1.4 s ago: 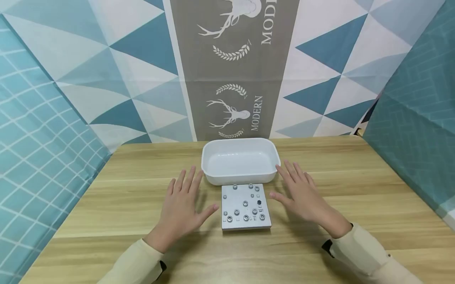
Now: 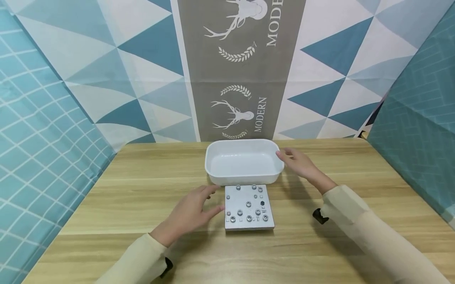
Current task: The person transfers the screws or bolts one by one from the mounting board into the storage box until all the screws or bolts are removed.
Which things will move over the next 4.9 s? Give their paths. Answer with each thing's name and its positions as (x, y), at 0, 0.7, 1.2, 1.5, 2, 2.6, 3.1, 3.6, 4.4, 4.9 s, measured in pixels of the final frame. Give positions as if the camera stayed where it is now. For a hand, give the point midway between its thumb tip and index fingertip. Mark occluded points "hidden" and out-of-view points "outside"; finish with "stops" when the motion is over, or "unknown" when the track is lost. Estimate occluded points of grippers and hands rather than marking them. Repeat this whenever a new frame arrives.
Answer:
left hand: (217, 197) (217, 196) (223, 198) (224, 199) (225, 200) stops
right hand: (277, 151) (276, 155) (278, 160) stops

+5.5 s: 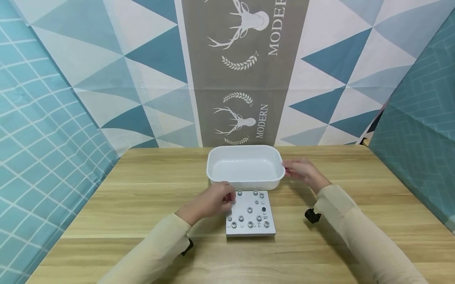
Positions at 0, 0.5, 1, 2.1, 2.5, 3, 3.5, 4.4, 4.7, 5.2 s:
small silver bolt: (232, 202) (232, 201) (233, 201) (234, 192) (237, 183) (234, 169) (231, 163) (239, 149) (242, 150) (245, 155)
left hand: (227, 204) (226, 202) (227, 201) (229, 190) (231, 179) (227, 166) (224, 159) (230, 144) (234, 145) (239, 152)

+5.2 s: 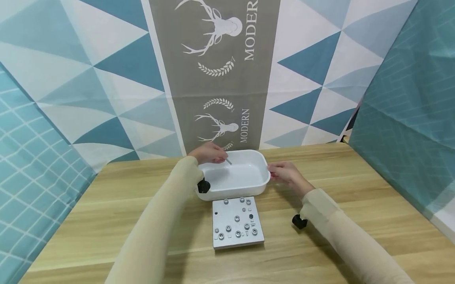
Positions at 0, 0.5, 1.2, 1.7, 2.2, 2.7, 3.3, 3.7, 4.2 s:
left hand: (222, 158) (223, 163) (219, 166) (213, 170) (210, 182) (210, 208) (209, 231) (212, 235) (213, 236)

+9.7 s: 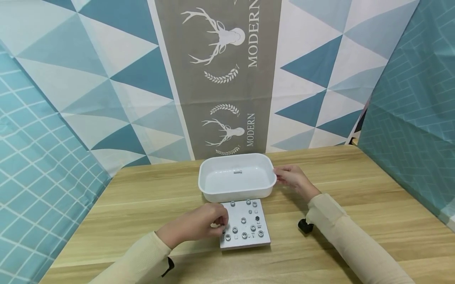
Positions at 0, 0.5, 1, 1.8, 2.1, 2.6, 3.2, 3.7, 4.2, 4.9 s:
small silver bolt: (224, 228) (224, 228) (224, 228) (224, 227) (224, 224) (223, 214) (223, 203) (220, 197) (219, 193) (218, 186)
left hand: (218, 230) (218, 229) (219, 230) (219, 229) (219, 226) (218, 217) (220, 206) (215, 200) (214, 195) (212, 189)

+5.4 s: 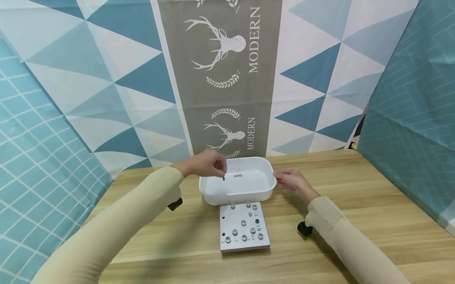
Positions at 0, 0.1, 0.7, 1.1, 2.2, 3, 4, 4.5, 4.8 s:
small silver bolt: (223, 177) (224, 174) (223, 162) (226, 160) (231, 159) (229, 175) stops
left hand: (218, 175) (219, 171) (219, 160) (220, 157) (225, 158) (223, 167) (229, 174) (233, 192) (232, 204)

